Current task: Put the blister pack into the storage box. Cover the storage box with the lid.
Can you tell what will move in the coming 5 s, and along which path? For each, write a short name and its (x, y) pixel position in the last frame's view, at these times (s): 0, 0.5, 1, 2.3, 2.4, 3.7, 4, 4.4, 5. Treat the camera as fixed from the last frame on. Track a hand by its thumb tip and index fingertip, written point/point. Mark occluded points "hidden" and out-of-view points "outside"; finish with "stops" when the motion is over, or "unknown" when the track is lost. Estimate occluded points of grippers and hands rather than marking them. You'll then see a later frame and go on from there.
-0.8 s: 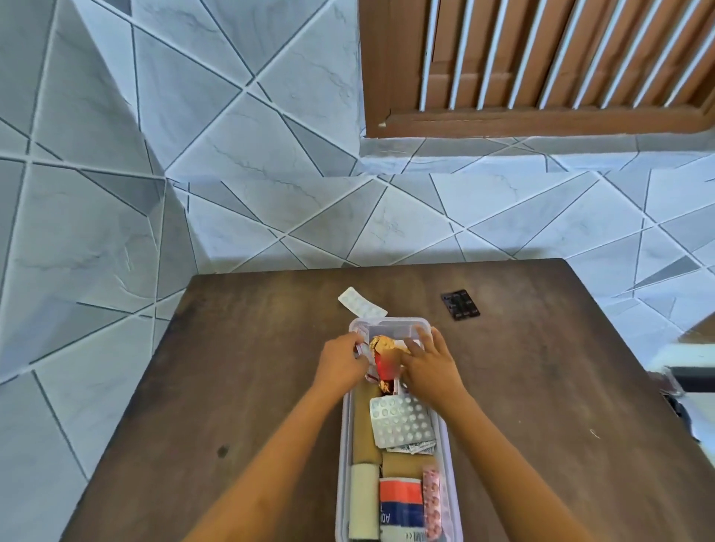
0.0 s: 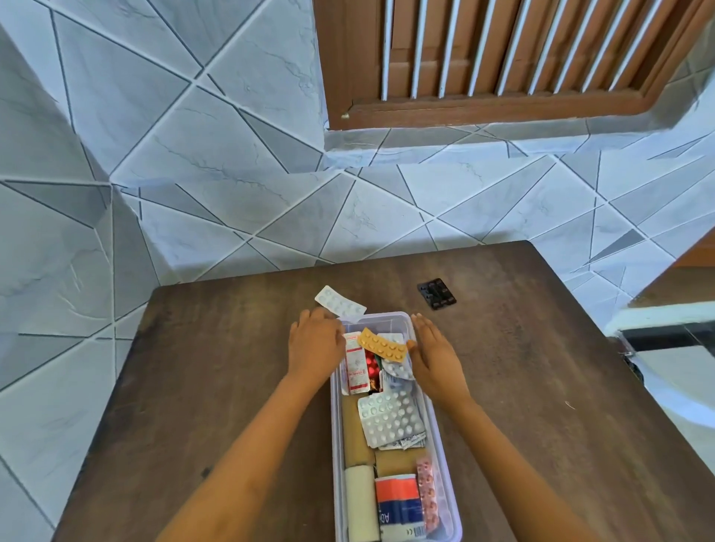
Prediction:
white blister pack: (340, 304) (349, 305) (348, 306) (354, 445) (355, 445) (349, 466) stops
black blister pack: (437, 294) (434, 288) (433, 294) (405, 417) (408, 414) (393, 434) stops
clear plastic storage box: (389, 430) (389, 430) (389, 430) (389, 430) (389, 430) (361, 417) (286, 444) (287, 454) (370, 434)
left hand: (340, 329)/(340, 323) (345, 311)/(350, 289) (342, 309)/(339, 297) (350, 435)/(348, 409) (351, 436)/(349, 409) (321, 466)/(310, 429) (253, 478)/(232, 451) (242, 492)/(230, 463) (329, 465)/(322, 443)
right hand: (406, 341)/(410, 315) (435, 298)/(443, 288) (435, 299)/(443, 282) (416, 448)/(411, 421) (414, 454)/(407, 413) (416, 477)/(411, 421) (336, 496)/(331, 441) (324, 505)/(322, 450) (446, 448)/(471, 423)

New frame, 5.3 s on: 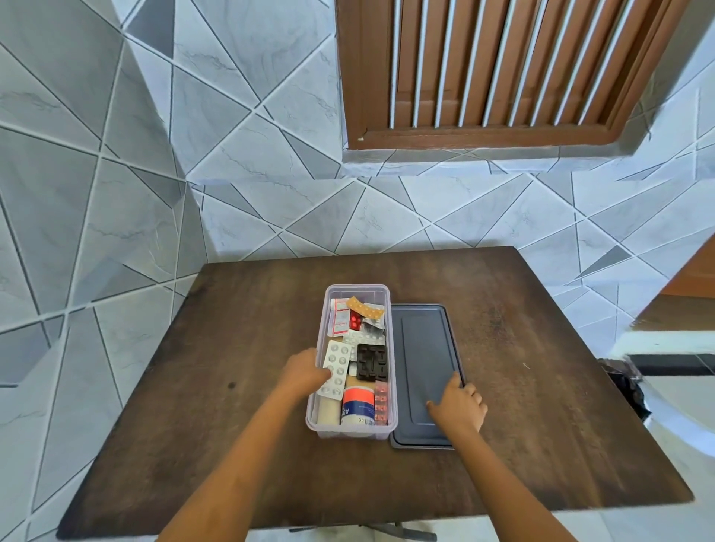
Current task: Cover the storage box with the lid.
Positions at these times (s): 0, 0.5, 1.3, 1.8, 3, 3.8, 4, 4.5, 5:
dark grey box lid: (427, 371) (425, 344) (361, 347) (358, 347) (344, 342) (350, 333) (350, 328) (351, 315) (353, 320)
left hand: (329, 369)/(324, 358) (360, 333)/(356, 327) (327, 331)/(315, 318) (321, 341)/(323, 342) (316, 367)/(312, 383) (324, 307)/(327, 314) (325, 307)/(324, 316) (333, 278)/(333, 284) (338, 310)/(330, 313)
right hand: (429, 399)/(462, 373) (423, 340)/(425, 337) (391, 353)/(400, 343) (389, 345)/(387, 356) (393, 376)/(395, 388) (387, 307)/(387, 314) (387, 304)/(387, 313) (384, 274)/(387, 286) (373, 309)/(381, 308)

